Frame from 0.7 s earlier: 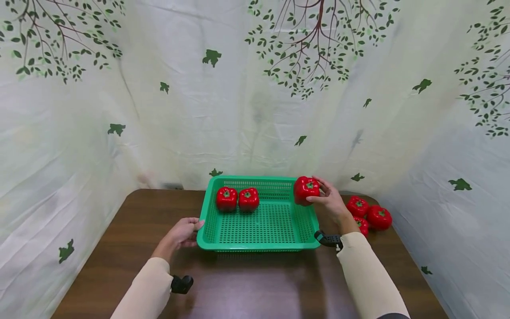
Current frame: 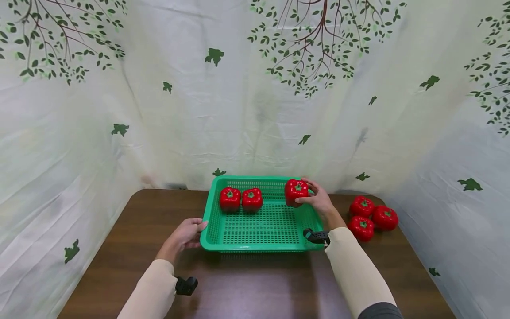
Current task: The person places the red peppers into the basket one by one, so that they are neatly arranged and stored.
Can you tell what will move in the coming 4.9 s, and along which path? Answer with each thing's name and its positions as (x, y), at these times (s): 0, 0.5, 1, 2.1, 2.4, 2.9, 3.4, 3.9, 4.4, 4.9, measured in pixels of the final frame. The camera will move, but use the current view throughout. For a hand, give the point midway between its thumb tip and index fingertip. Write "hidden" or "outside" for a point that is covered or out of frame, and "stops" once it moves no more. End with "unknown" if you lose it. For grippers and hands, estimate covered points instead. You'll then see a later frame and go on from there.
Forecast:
red bell pepper: (296, 192) (285, 194) (278, 197) (273, 198) stops
right hand: (292, 188) (280, 191) (272, 194) (267, 196) (267, 195) (269, 193) (277, 191) (285, 195) (296, 202) (317, 206)

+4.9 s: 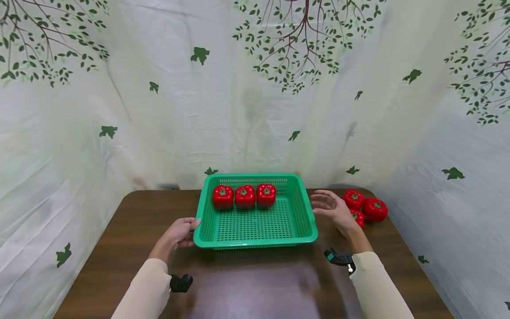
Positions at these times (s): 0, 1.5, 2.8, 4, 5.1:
red bell pepper: (355, 219) (351, 221) (350, 221) (338, 209) (311, 198)
right hand: (307, 200) (350, 212) (346, 218) (335, 204) (308, 192)

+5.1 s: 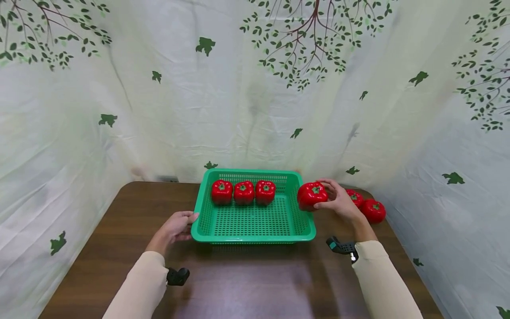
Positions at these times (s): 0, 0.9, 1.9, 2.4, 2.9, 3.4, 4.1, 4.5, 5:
red bell pepper: (312, 197) (293, 195) (272, 200) (260, 202) (248, 205) (234, 208) (222, 212) (219, 215) (218, 215)
right hand: (309, 191) (289, 190) (266, 195) (254, 197) (241, 201) (228, 204) (215, 208) stops

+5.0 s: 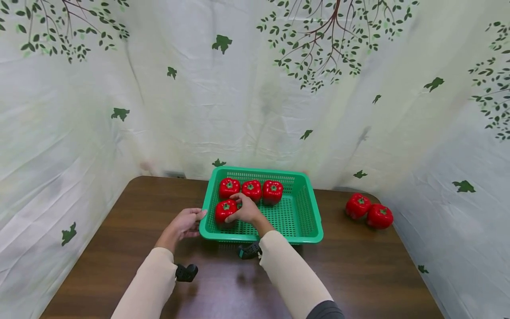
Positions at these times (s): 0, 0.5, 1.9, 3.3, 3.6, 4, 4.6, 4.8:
right hand: (221, 208) (228, 202) (291, 201) (377, 198) (381, 202) (375, 208) stops

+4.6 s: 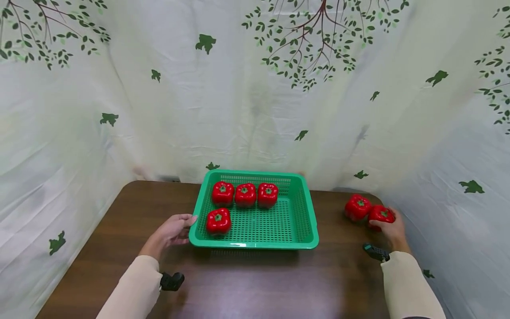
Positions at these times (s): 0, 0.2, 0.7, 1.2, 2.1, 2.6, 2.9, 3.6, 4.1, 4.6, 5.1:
red bell pepper: (382, 217) (384, 218) (384, 220) (381, 226) (372, 228) (362, 225) (356, 219) (339, 209) (319, 204) (302, 203) (287, 202)
right hand: (374, 214) (377, 215) (378, 217) (376, 221) (365, 222) (353, 218) (346, 211) (326, 201) (306, 197) (289, 198) (275, 197)

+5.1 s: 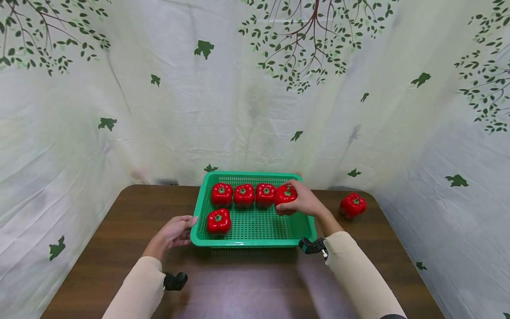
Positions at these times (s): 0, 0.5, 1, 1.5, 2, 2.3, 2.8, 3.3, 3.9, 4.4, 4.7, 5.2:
red bell pepper: (285, 199) (274, 201) (261, 205) (254, 208) (249, 213) (247, 215) (245, 216) stops
right hand: (273, 196) (262, 198) (249, 202) (242, 206) (237, 211) (235, 213) (233, 214) (232, 214) (237, 213) (252, 209) (264, 210) (279, 211)

